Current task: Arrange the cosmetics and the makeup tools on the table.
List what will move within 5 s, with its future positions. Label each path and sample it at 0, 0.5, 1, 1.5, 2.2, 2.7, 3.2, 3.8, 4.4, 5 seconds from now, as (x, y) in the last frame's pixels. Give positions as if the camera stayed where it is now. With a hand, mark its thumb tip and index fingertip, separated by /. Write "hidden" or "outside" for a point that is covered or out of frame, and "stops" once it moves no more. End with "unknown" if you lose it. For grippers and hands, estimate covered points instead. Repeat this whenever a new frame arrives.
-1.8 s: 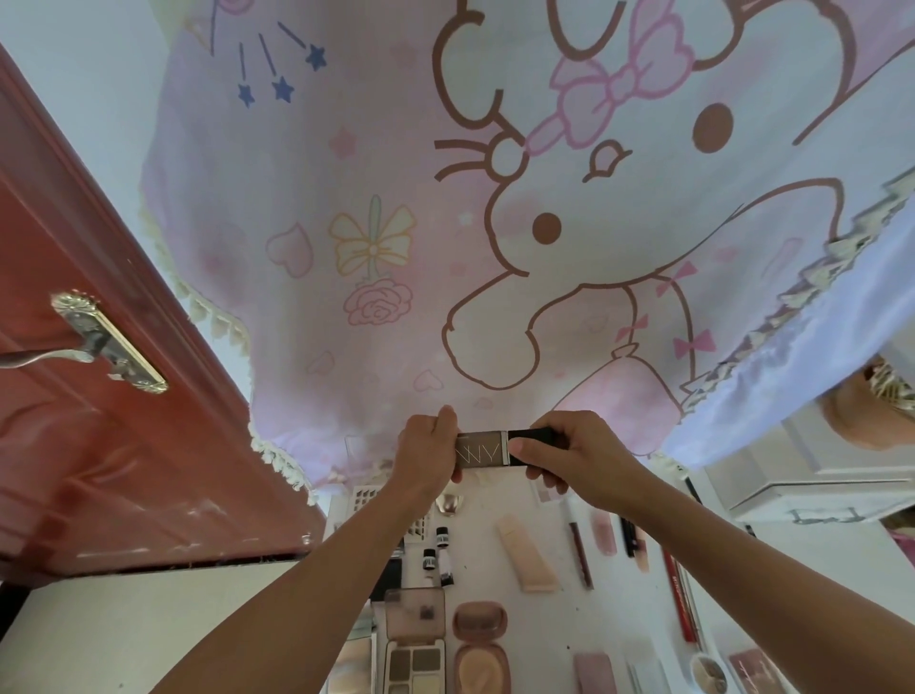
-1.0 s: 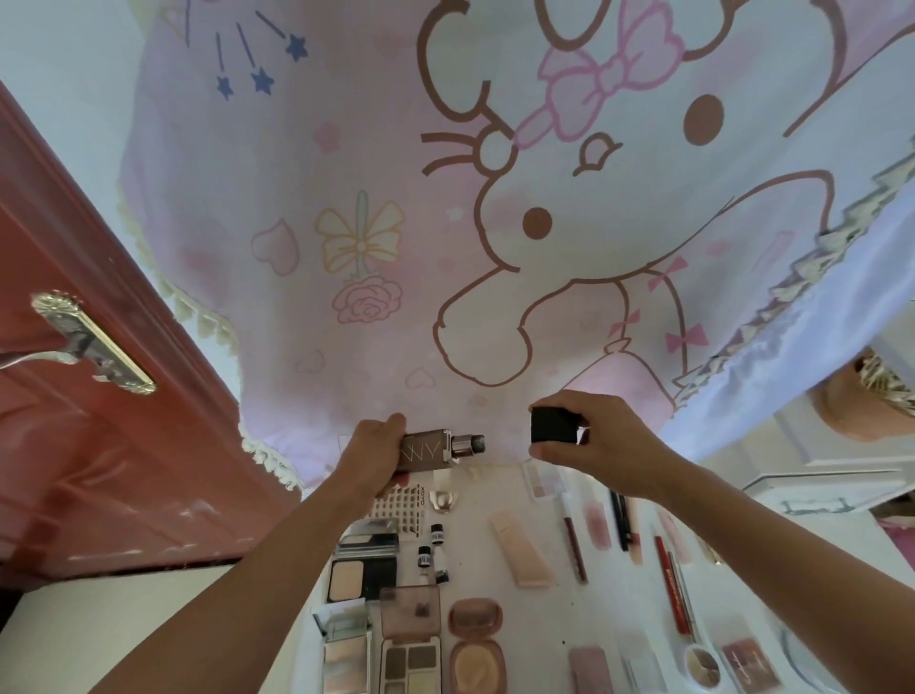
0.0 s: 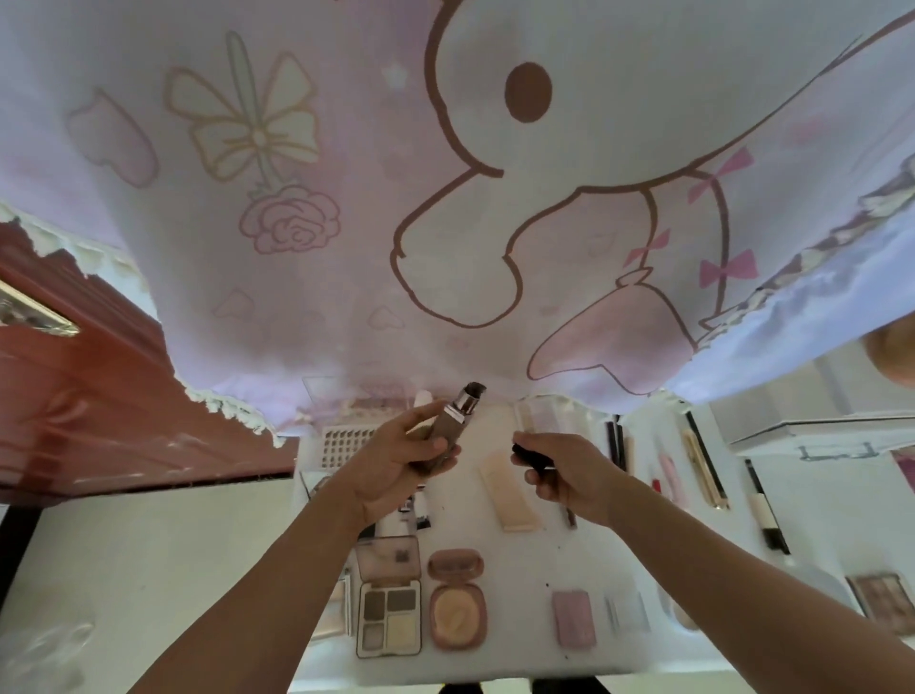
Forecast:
glass foundation pump bottle: (448, 426) (455, 436) (444, 463) (446, 466) stops
black square cap: (532, 458) (557, 477) (538, 460) (485, 429) stops
peach cosmetic tube: (508, 494) (508, 494) (508, 494) (508, 494) (503, 484) (531, 427) (499, 396) (482, 408) (489, 418) (497, 433)
small peach tube cap: hidden hidden hidden hidden hidden (548, 386) (555, 380) (547, 401) (571, 401) (571, 410)
left hand: (453, 450)/(456, 413) (460, 454)/(450, 422) (447, 474)/(453, 443) (446, 482)/(448, 442) (421, 477)/(422, 458) (424, 457)/(427, 451) (460, 378)/(481, 397) (444, 387)/(462, 407) (465, 402)/(482, 416) (497, 451)/(494, 415)
right hand: (511, 441)/(512, 452) (537, 460)/(536, 469) (530, 478)/(527, 474) (487, 438)/(476, 418) (496, 488)/(513, 460) (530, 399)/(529, 411) (542, 377)/(534, 380) (541, 415)/(530, 384) (555, 406)/(544, 389) (555, 426)/(545, 393)

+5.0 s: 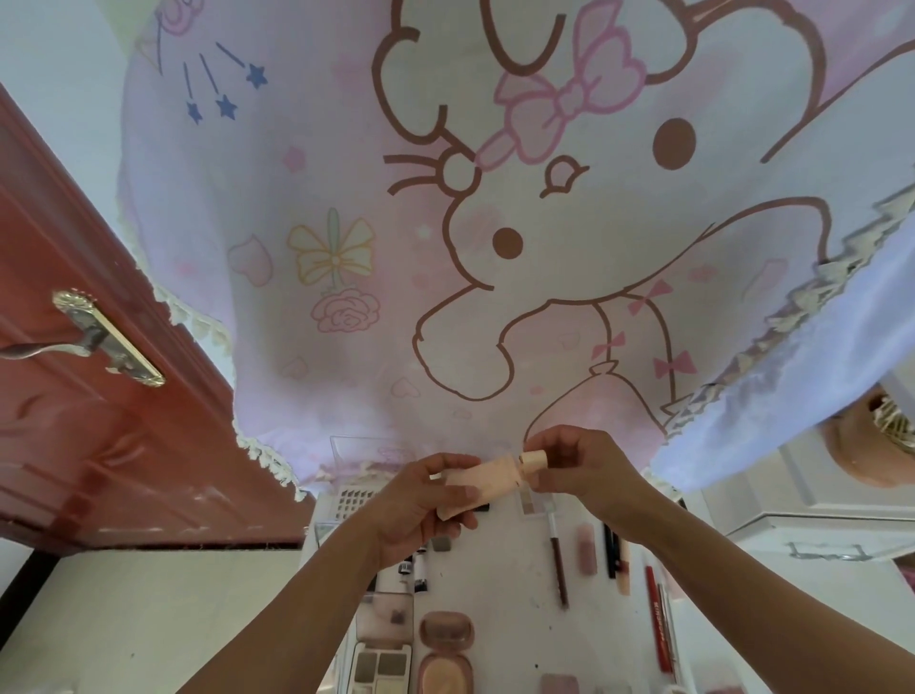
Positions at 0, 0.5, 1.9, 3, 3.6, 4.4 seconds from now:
peach cosmetic tube: (482, 485) (475, 496) (484, 555) (473, 561) hidden hidden
small peach tube cap: (535, 462) (556, 460) (553, 548) (492, 552) stops
slim brown makeup tube with white cap: (558, 565) (558, 565) (558, 565) (558, 565) (558, 565) (556, 536)
left hand: (480, 499)/(482, 471) (475, 495)/(483, 507) (473, 573)/(468, 572) (455, 580)/(460, 566) (492, 552)/(495, 542) (532, 551)/(526, 547)
right hand: (531, 484)/(524, 454) (553, 475)/(546, 449) (551, 557)/(547, 540) (507, 573)/(505, 559) (562, 514)/(570, 508) (564, 506)/(565, 511)

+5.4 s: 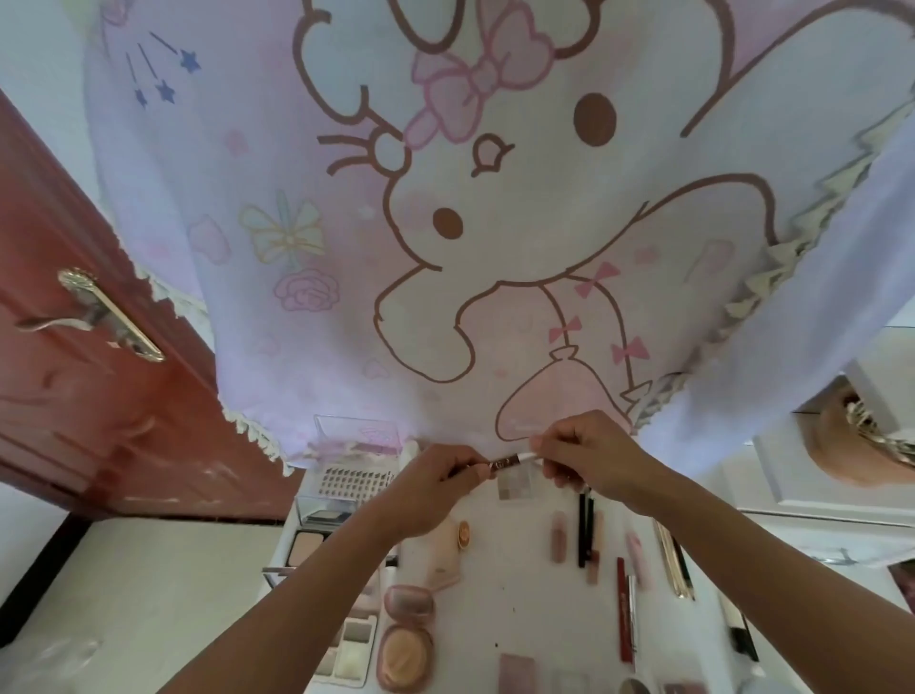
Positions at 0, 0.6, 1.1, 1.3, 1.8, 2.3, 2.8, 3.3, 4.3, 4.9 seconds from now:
slim brown makeup tube with white cap: (500, 464) (470, 470) (479, 483) (482, 486) (487, 487) (492, 491) (504, 528) (489, 568) (480, 564) (474, 590)
left hand: (487, 465)/(484, 487) (455, 473)/(457, 492) (463, 486)/(466, 504) (465, 488)/(469, 502) (469, 488)/(474, 503) (472, 497)/(476, 513) (493, 549)/(490, 550) (489, 587)/(484, 590) (476, 574)/(473, 569) (451, 556)/(449, 545)
right hand: (529, 440)/(534, 462) (507, 466)/(504, 455) (509, 466)/(513, 480) (512, 467)/(519, 498) (512, 483)/(520, 479) (535, 481)/(529, 478) (535, 488)/(532, 491) (491, 518)/(495, 519) (496, 491)/(532, 454) (499, 478)/(510, 466)

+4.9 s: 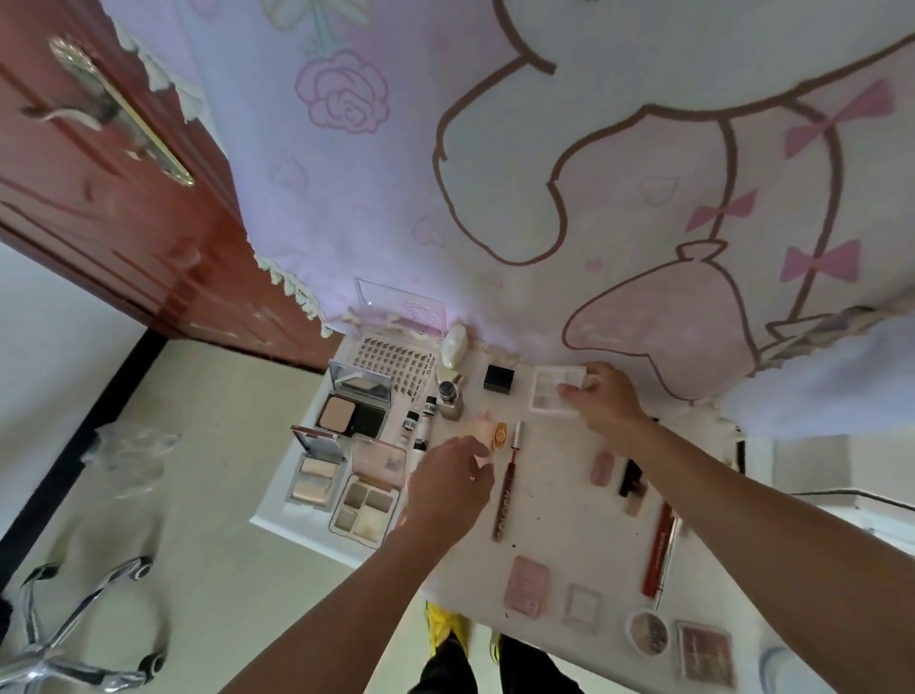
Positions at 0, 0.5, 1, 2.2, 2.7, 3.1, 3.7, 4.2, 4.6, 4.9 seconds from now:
clear nine-shade eyeshadow palette: (558, 391) (541, 386) (512, 384) (494, 371) (500, 384) (485, 364) (500, 415) (472, 408) (484, 420) (494, 438)
left hand: (489, 459)/(489, 446) (497, 373)/(501, 365) (453, 430)/(476, 332) (425, 406)/(468, 299) (442, 359)/(470, 313) (441, 367)/(464, 325) (444, 449)/(493, 336) (432, 420)/(479, 328) (447, 442)/(491, 331) (461, 448)/(491, 368)
right hand: (559, 385)/(574, 374) (550, 383)/(551, 343) (544, 381)/(536, 363) (563, 377)/(564, 328) (585, 352)/(572, 322) (564, 379)/(550, 361) (575, 376)/(544, 373) (516, 432)/(526, 368) (571, 393)/(544, 371) (634, 350)/(600, 354)

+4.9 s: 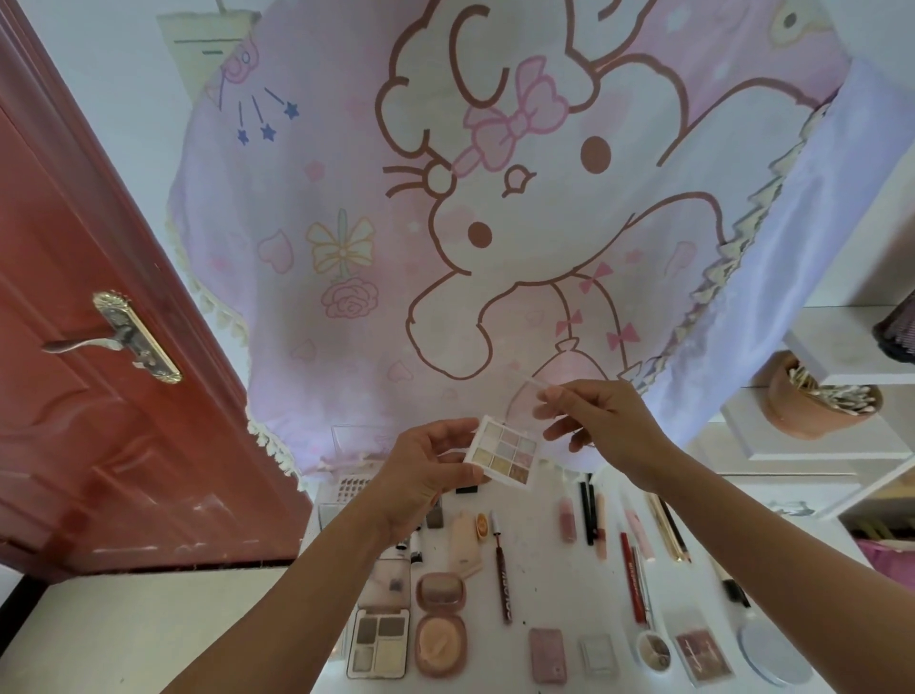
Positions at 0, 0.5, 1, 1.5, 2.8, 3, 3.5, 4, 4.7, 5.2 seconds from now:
clear nine-shade eyeshadow palette: (502, 452) (523, 483) (523, 461) (524, 462) (515, 492) stops
pink rectangular blush compact: (548, 654) (548, 654) (548, 654) (548, 654) (544, 648) (547, 626) (550, 501) (548, 464) (552, 436) (529, 417)
left hand: (481, 478)/(482, 428) (505, 532)/(508, 513) (526, 506)/(514, 506) (526, 506)/(510, 499) (468, 583)/(471, 578) (463, 582)/(463, 579) (501, 491)/(504, 502) (525, 473)/(525, 457) (531, 437)/(534, 417) (505, 414)/(515, 406)
right hand: (551, 390)/(537, 399) (543, 447)/(537, 450) (526, 448)/(525, 457) (517, 449)/(526, 466) (533, 645)/(555, 625) (542, 623)/(564, 610) (541, 517)/(540, 471) (559, 471)/(557, 442) (574, 433)/(556, 433) (551, 426)/(537, 414)

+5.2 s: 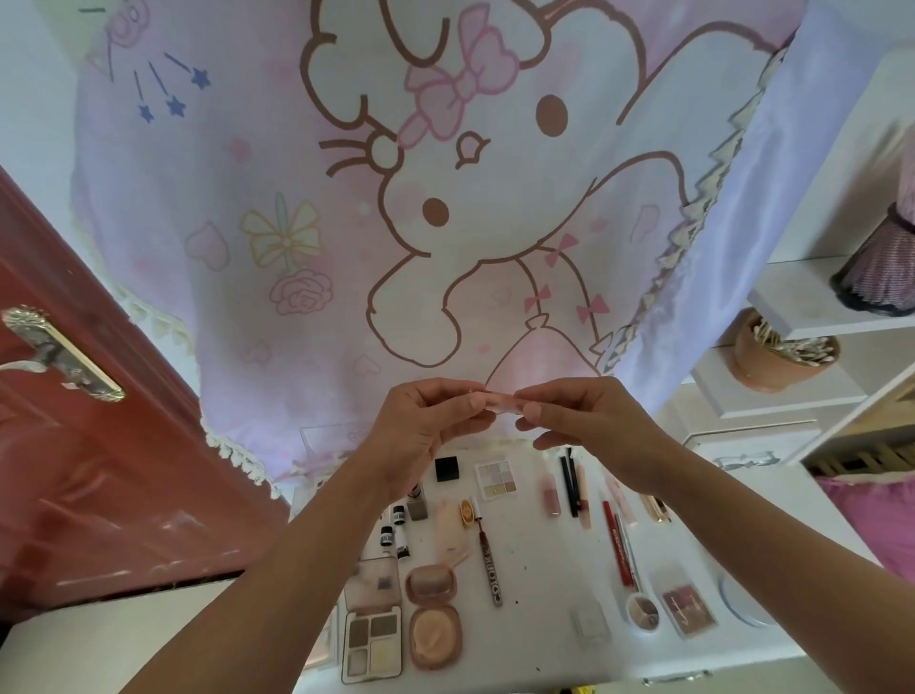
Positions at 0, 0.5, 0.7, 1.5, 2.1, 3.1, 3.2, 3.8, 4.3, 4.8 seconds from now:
pink rectangular blush compact: (503, 402) (530, 394) (533, 392) (497, 392) (504, 381) (515, 390) (514, 393) (511, 392) (504, 394) (511, 399)
left hand: (479, 403)/(488, 393) (508, 420)/(503, 373) (518, 413)/(513, 372) (477, 403)/(482, 372) (486, 378)/(492, 365) (516, 421)/(496, 375) (518, 424)/(497, 375) (504, 420)/(494, 376) (501, 420)/(493, 379) (484, 402)/(486, 378)
right hand: (527, 410)/(512, 399) (550, 391)/(544, 400) (555, 390)/(542, 400) (528, 402)/(515, 387) (521, 409)/(522, 374) (536, 395)/(538, 396) (532, 399)/(531, 401) (530, 388)/(524, 387) (530, 408)/(518, 383) (532, 390)/(521, 376)

